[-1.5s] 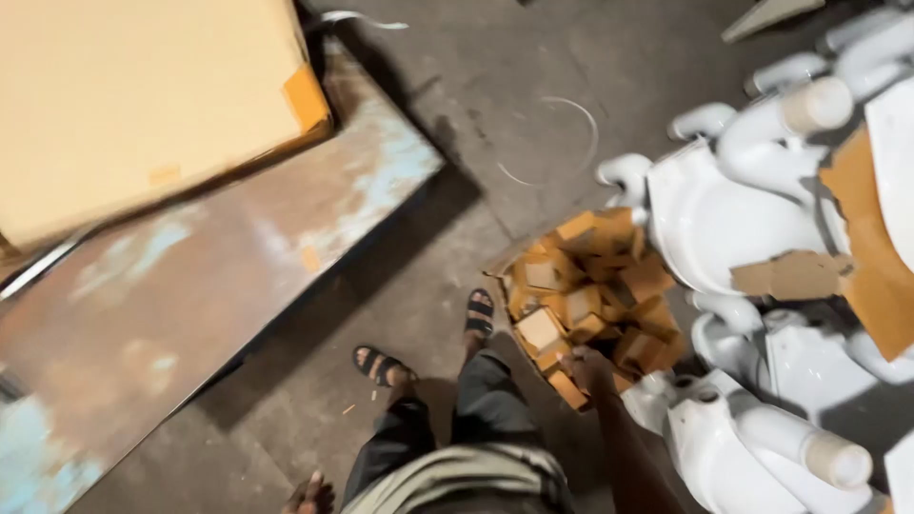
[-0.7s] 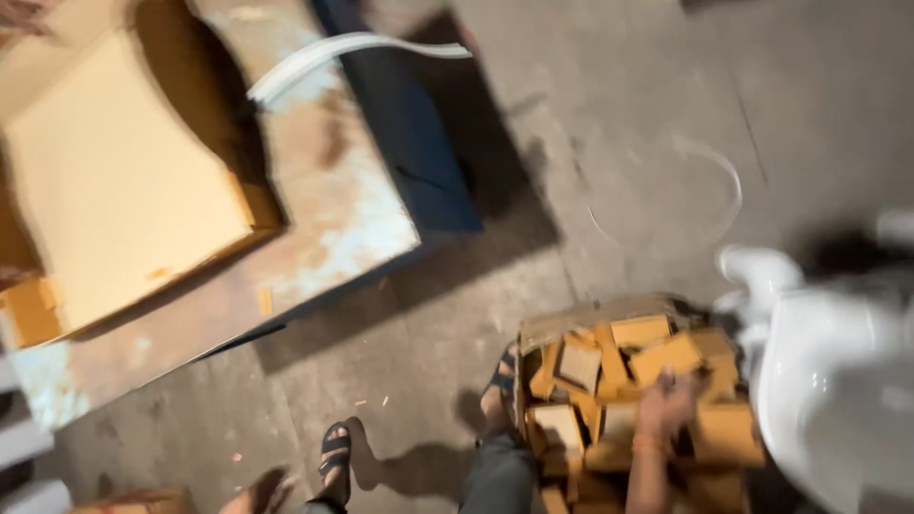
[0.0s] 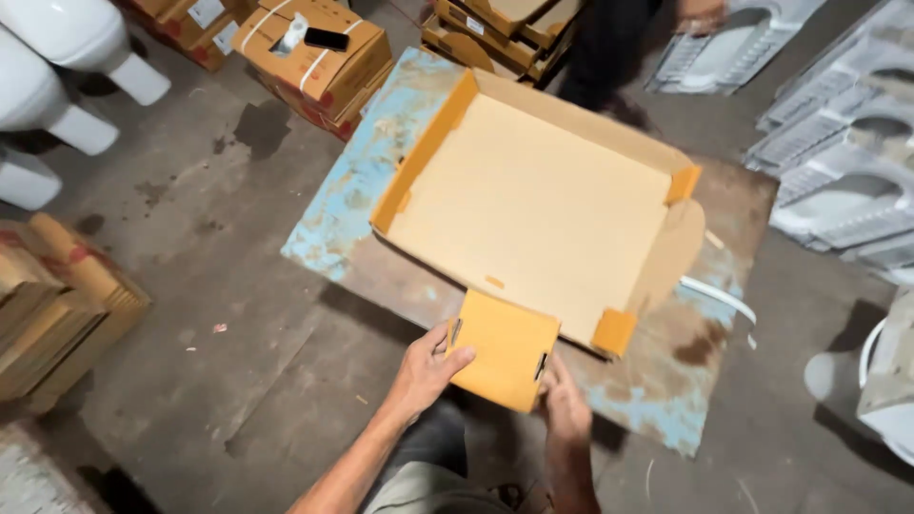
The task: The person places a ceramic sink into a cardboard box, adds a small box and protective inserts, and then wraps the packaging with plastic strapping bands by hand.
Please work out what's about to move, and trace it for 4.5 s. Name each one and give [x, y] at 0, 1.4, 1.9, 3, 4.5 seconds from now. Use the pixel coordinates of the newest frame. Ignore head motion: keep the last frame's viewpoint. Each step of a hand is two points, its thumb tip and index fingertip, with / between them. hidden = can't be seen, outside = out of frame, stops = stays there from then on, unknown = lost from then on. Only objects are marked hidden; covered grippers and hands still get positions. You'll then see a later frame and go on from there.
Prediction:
small orange cardboard box: [503, 348] [412, 311] [391, 293] [318, 295] [492, 130]
shallow cardboard tray: [536, 214] [530, 207] [482, 289] stops
white plastic strapping band: [721, 297] [721, 297] [721, 297] [721, 297] [760, 308]
left hand: [470, 351]/[471, 325] [398, 302]/[400, 262] [351, 280]/[370, 273] [283, 318]/[309, 309] [535, 135]/[520, 97]
right hand: [562, 384]/[553, 356] [622, 355]/[633, 351] [636, 395]/[641, 402] [624, 362]/[633, 353] [766, 311]/[765, 314]

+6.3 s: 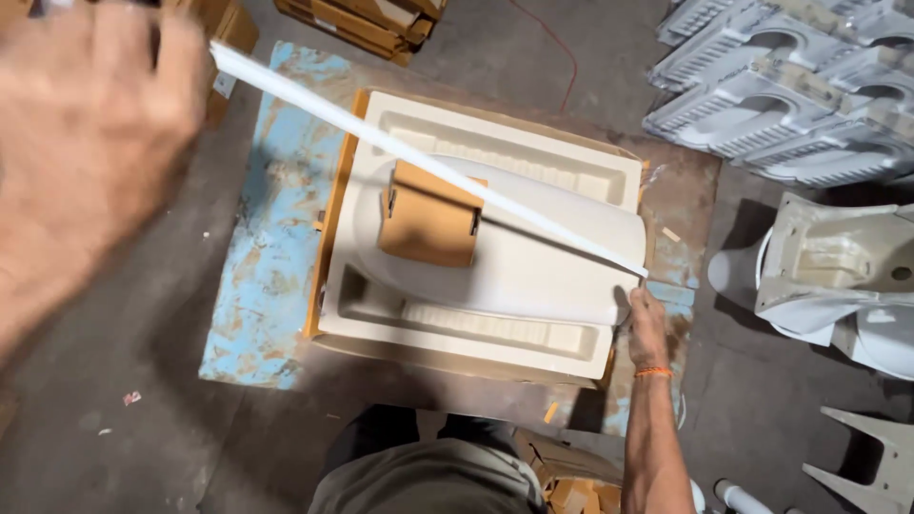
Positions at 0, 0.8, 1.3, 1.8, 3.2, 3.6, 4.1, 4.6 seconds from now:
white plastic strapping band: [428, 163] [425, 226] [431, 232] [464, 240] [491, 214] [499, 215] [477, 232] [477, 232]
left hand: [141, 82]/[146, 81] [281, 195]/[257, 176] [300, 209]/[294, 191] [334, 227]/[320, 202] [330, 211]/[329, 199] [340, 208]/[337, 201] [317, 251]/[317, 249] [381, 380]/[414, 383]

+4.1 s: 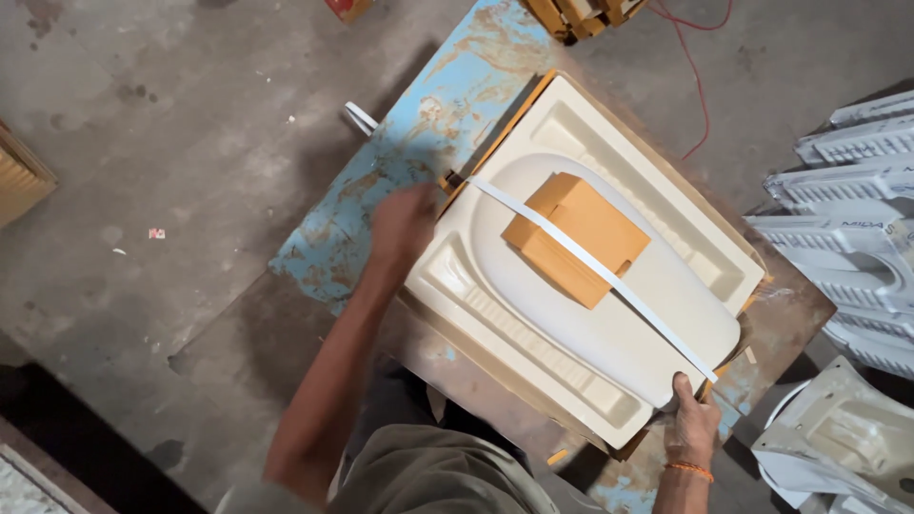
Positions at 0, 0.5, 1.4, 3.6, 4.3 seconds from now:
small orange cardboard box: [576, 240] [576, 240] [575, 238] [603, 260] [606, 272]
shallow cardboard tray: [507, 126] [507, 126] [500, 148] [500, 136] [395, 385]
white ceramic sink pan: [583, 261] [583, 261] [564, 257] [530, 286] [529, 294]
white plastic strapping band: [597, 267] [597, 267] [566, 246] [578, 303] [578, 336]
left hand: [430, 207]/[431, 204] [419, 349]/[442, 363] unknown
right hand: [681, 377]/[683, 371] [779, 367]/[734, 362] [647, 214]/[670, 171] unknown

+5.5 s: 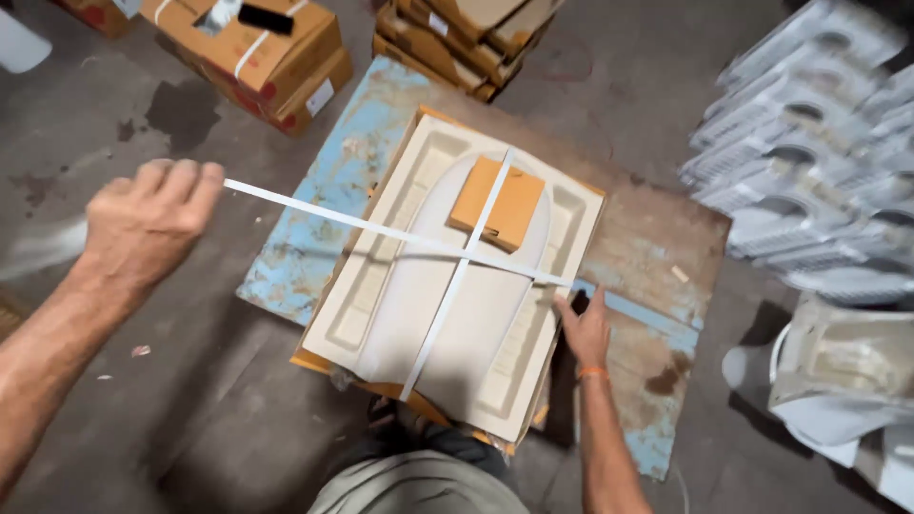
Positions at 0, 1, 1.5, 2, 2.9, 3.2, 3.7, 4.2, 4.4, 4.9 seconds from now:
white plastic strapping band: [400, 234] [536, 285] [550, 270] [539, 251] [485, 303] [477, 295] [486, 276] [494, 288] [498, 275] [471, 286]
left hand: [196, 191]/[202, 177] [340, 183]/[344, 176] [361, 191]/[368, 190] [366, 188]/[372, 184] [358, 181]/[359, 180] [352, 179]/[352, 177] [348, 175]/[350, 177] [335, 162]/[348, 180] [351, 174]/[352, 173] [339, 167]/[344, 174]
right hand: [557, 296]/[597, 282] [568, 300]/[577, 292] [575, 308]/[579, 304] [563, 305]/[569, 300] [565, 308]/[570, 303] [563, 301]/[568, 297] [563, 303]/[570, 303] [566, 305]/[574, 303] [563, 298]/[569, 295] [570, 306]/[575, 305]

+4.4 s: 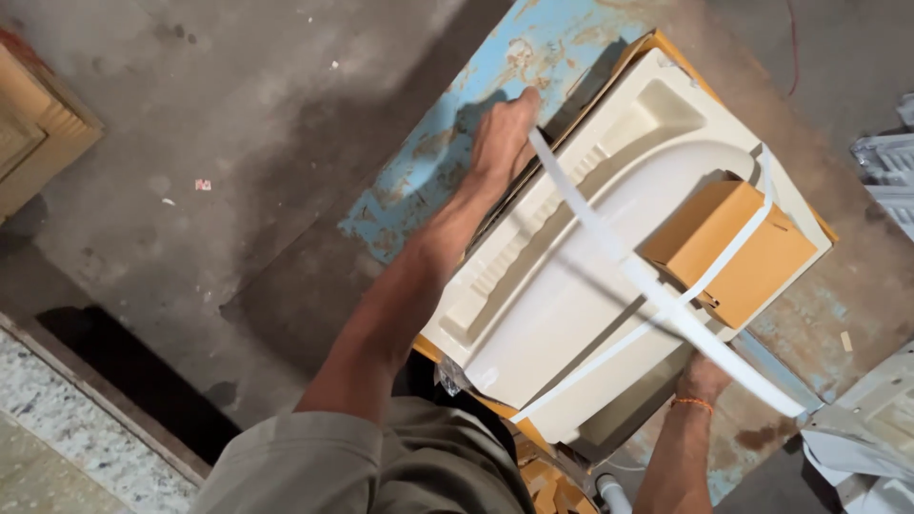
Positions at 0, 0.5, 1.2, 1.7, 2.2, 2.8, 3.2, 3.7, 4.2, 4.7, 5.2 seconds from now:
small orange cardboard box: [730, 251] [730, 251] [730, 251] [730, 251] [730, 251] [730, 251] [730, 251] [730, 251] [730, 251] [874, 130] [825, 142]
shallow cardboard tray: [431, 351] [431, 351] [431, 351] [431, 351] [431, 351] [431, 351] [431, 351] [431, 351] [431, 351] [622, 337] [587, 334]
white ceramic sink pan: [621, 254] [621, 254] [621, 254] [621, 254] [621, 254] [621, 254] [621, 254] [621, 254] [621, 254] [729, 200] [676, 197]
white plastic strapping band: [688, 296] [688, 296] [688, 296] [688, 296] [688, 296] [688, 296] [688, 296] [688, 296] [688, 296] [788, 203] [745, 203]
white plastic strapping band: [646, 281] [612, 291] [692, 237] [645, 252] [633, 256] [633, 256] [633, 256] [633, 256] [633, 256] [750, 167] [705, 170]
left hand: [528, 116]/[528, 111] [520, 105]/[520, 114] [543, 121]/[552, 127] [533, 134]/[537, 136] [513, 183]/[523, 164] [472, 303]/[435, 269] [461, 305]/[426, 284] [456, 296]/[421, 277] [471, 289]/[432, 278] [548, 236]/[515, 233] [514, 210]/[484, 196]
right hand: [701, 323]/[708, 319] [704, 332]/[708, 330] [708, 334]/[712, 326] [701, 326]/[718, 317] [699, 326]/[711, 317] [636, 381]/[660, 389] [586, 380]/[604, 374] [606, 396]/[621, 406] [634, 398]/[637, 402] [700, 337]/[712, 334] [692, 347]/[684, 372]

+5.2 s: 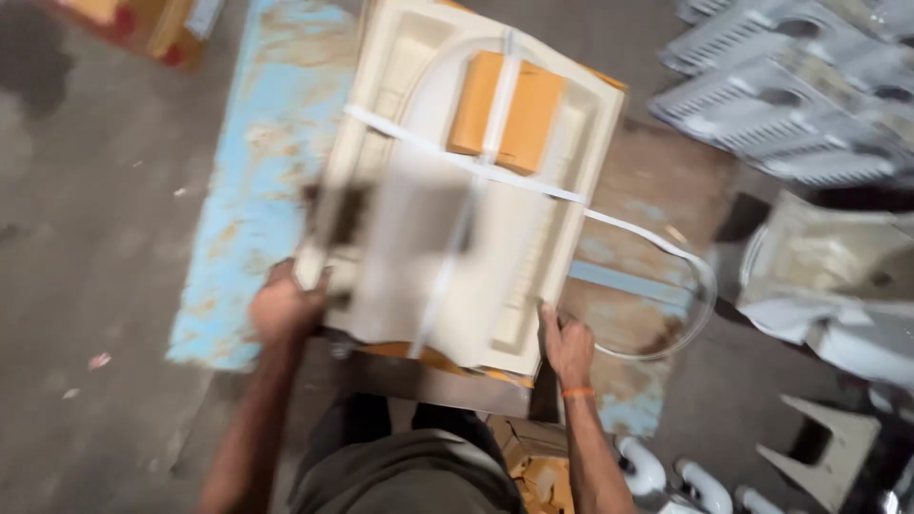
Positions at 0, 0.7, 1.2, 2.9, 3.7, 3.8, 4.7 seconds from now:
small orange cardboard box: [506, 111] [518, 126] stops
white plastic strapping band: [476, 186] [486, 210] stops
white plastic strapping band: [464, 163] [485, 165] stops
white plastic strapping band: [700, 268] [633, 291] [692, 369] hidden [265, 234] [293, 241] [453, 262]
left hand: [324, 271]/[292, 271] [494, 351]/[506, 344] [502, 367]/[521, 357] unknown
right hand: [554, 305]/[565, 328] [635, 293]/[631, 303] [771, 374]/[758, 374] [545, 279]/[587, 262] [545, 286]/[568, 285] [546, 287]/[569, 288] [571, 286]/[596, 280]

